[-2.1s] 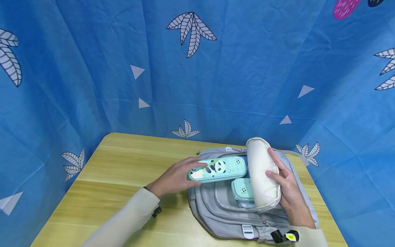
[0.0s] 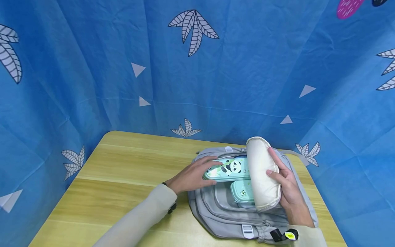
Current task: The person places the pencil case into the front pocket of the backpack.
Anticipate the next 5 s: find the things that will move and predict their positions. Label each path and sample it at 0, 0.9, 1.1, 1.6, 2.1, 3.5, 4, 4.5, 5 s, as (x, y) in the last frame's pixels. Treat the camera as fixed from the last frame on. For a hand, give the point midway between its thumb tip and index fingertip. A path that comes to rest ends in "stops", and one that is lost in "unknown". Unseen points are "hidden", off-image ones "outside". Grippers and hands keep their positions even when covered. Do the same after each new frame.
mint green panda pencil case: (231, 169) (228, 169) (229, 170) (234, 170) (236, 170) (241, 169) (236, 170) stops
left hand: (220, 172) (210, 170) (209, 169) (217, 169) (222, 168) (238, 168) (231, 165) (215, 155) (206, 152)
right hand: (267, 158) (267, 158) (267, 158) (267, 158) (266, 158) (264, 159) (264, 155) (259, 153) (239, 154)

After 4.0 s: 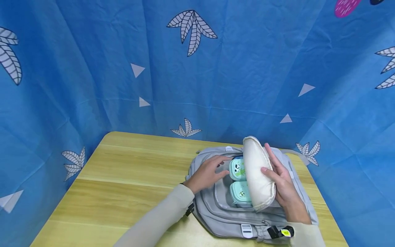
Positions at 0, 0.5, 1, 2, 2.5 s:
left hand: (231, 164) (215, 155) (205, 151) (197, 146) (197, 143)
right hand: (263, 155) (259, 152) (238, 153) (216, 164) (214, 165)

